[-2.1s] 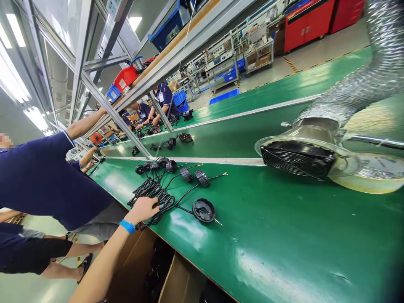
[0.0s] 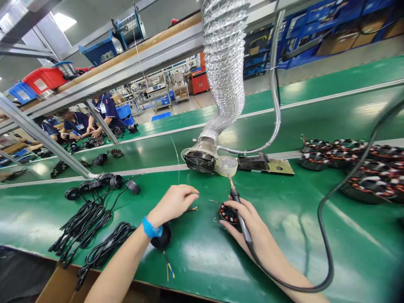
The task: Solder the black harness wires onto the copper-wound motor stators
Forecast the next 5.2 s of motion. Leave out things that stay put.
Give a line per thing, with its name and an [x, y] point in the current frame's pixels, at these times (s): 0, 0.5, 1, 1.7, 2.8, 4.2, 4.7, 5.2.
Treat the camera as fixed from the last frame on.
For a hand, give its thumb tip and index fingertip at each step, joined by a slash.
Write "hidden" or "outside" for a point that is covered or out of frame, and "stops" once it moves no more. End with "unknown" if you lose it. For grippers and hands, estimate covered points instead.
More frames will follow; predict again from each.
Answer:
soldering iron: [242, 219] [246, 223] [246, 219] [246, 222] [212, 213] [211, 205] [204, 205] [206, 205]
copper-wound motor stator: [230, 215] [230, 215] [230, 214] [231, 216] [201, 210] [196, 210] [196, 209] [195, 212]
black cable harness with round housings: [151, 237] [153, 236] [153, 233] [153, 234] [154, 237] [159, 243] stops
thin solder wire: [177, 156] [187, 164] [186, 163] [180, 164] [179, 158] [169, 158] [172, 161] [175, 161]
left hand: [195, 192]/[199, 193] [222, 200]/[222, 207] [220, 207]/[218, 217] [227, 211]/[222, 222] [186, 199]/[185, 202] [185, 194]/[188, 200] [188, 201]/[190, 204] [190, 208]/[189, 212]
right hand: [226, 217]/[224, 205] [229, 219]/[229, 207] [231, 219]/[229, 208] [229, 220]/[228, 209] [198, 211]/[197, 201] [188, 199]/[201, 195] [185, 203]/[190, 195] [188, 202]/[192, 197]

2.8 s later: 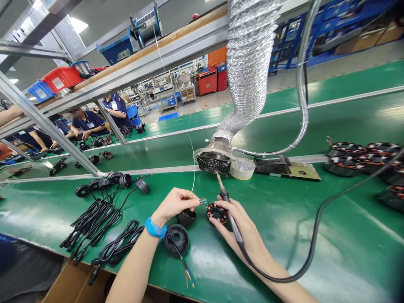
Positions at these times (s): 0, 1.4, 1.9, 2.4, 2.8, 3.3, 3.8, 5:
soldering iron: [232, 218] [230, 210] [224, 209] [226, 209] [228, 210] [253, 225] stops
black cable harness with round housings: [167, 240] [172, 247] stops
thin solder wire: [193, 158] [183, 158] [186, 161] [189, 162] [186, 159] [182, 159] stops
left hand: [203, 202]/[200, 205] [202, 197]/[203, 203] [204, 204]/[206, 208] [207, 212]/[205, 216] [206, 208]/[203, 213] [204, 204]/[202, 209] stops
right hand: [214, 215]/[214, 204] [205, 202]/[218, 198] [201, 206]/[207, 197] [206, 205]/[209, 200] [212, 204]/[212, 200] [235, 213]/[226, 209] [232, 214]/[223, 211] [231, 214]/[222, 211]

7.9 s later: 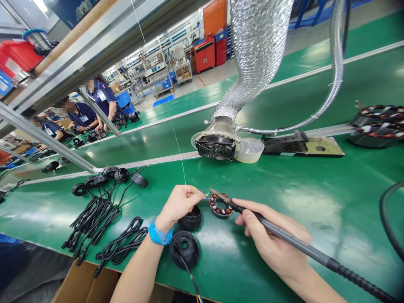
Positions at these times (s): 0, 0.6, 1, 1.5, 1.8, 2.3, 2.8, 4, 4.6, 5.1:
soldering iron: [266, 224] [262, 221] [241, 208] [226, 202] [221, 202] [223, 205] [273, 219] [273, 227] [268, 226] [276, 225]
copper-wound motor stator: [221, 205] [221, 205] [218, 205] [215, 206] [212, 206] [214, 207] [220, 205] stops
right hand: [244, 210]/[234, 203] [239, 206]/[229, 199] [221, 196]/[211, 185] [212, 194]/[199, 179] [208, 194]/[196, 180] [211, 196]/[199, 182] [243, 200]/[234, 202] [243, 206]/[234, 209] [241, 206]/[232, 209] [245, 203]/[236, 206]

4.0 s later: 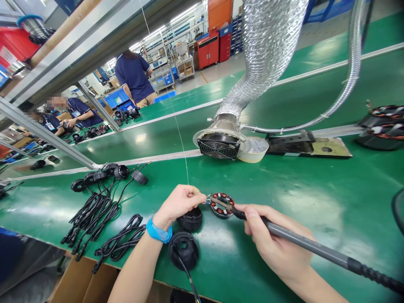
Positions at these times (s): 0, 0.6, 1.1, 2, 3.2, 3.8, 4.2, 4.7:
soldering iron: [278, 230] [273, 228] [282, 228] [270, 221] [229, 206] [232, 212] [238, 210] [242, 215]
left hand: [210, 197]/[204, 205] [209, 196]/[202, 204] [209, 196]/[201, 204] [208, 196]/[201, 204] [211, 202]/[204, 205] [208, 200]/[204, 205] [209, 200]/[205, 207] [214, 204]/[209, 212]
right hand: [247, 207]/[237, 210] [245, 207]/[235, 210] [249, 204]/[239, 206] [244, 202]/[235, 197] [215, 198]/[206, 182] [216, 205]/[208, 188] [220, 202]/[217, 185] [222, 209]/[222, 187]

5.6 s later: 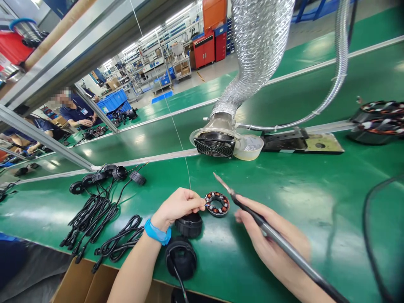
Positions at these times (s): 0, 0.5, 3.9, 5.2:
soldering iron: [268, 229] [272, 246] [221, 196] [231, 203]
thin solder wire: [182, 148] [182, 151] hidden [175, 144]
left hand: [208, 202]/[204, 211] [208, 202]/[204, 211] [227, 196]/[206, 209] [212, 199]/[200, 201]
right hand: [240, 212]/[235, 200] [245, 228]/[235, 225] [209, 209]/[208, 181] [215, 205]/[212, 184]

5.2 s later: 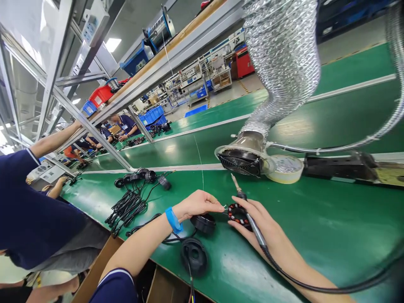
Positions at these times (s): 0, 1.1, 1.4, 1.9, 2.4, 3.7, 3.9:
soldering iron: [251, 221] [252, 220] [251, 221] [251, 220] [251, 215] [243, 203] [243, 203]
left hand: [228, 211]/[219, 212] [225, 205]/[215, 210] [228, 204]/[220, 212] [232, 207]/[220, 211] [228, 207]/[220, 210] [224, 202]/[219, 209] [226, 204]/[217, 207]
right hand: [233, 219]/[232, 198] [235, 218]/[233, 199] [234, 218]/[232, 199] [233, 218]/[232, 199] [235, 209]/[229, 193] [230, 200]/[226, 188] [230, 200]/[226, 187]

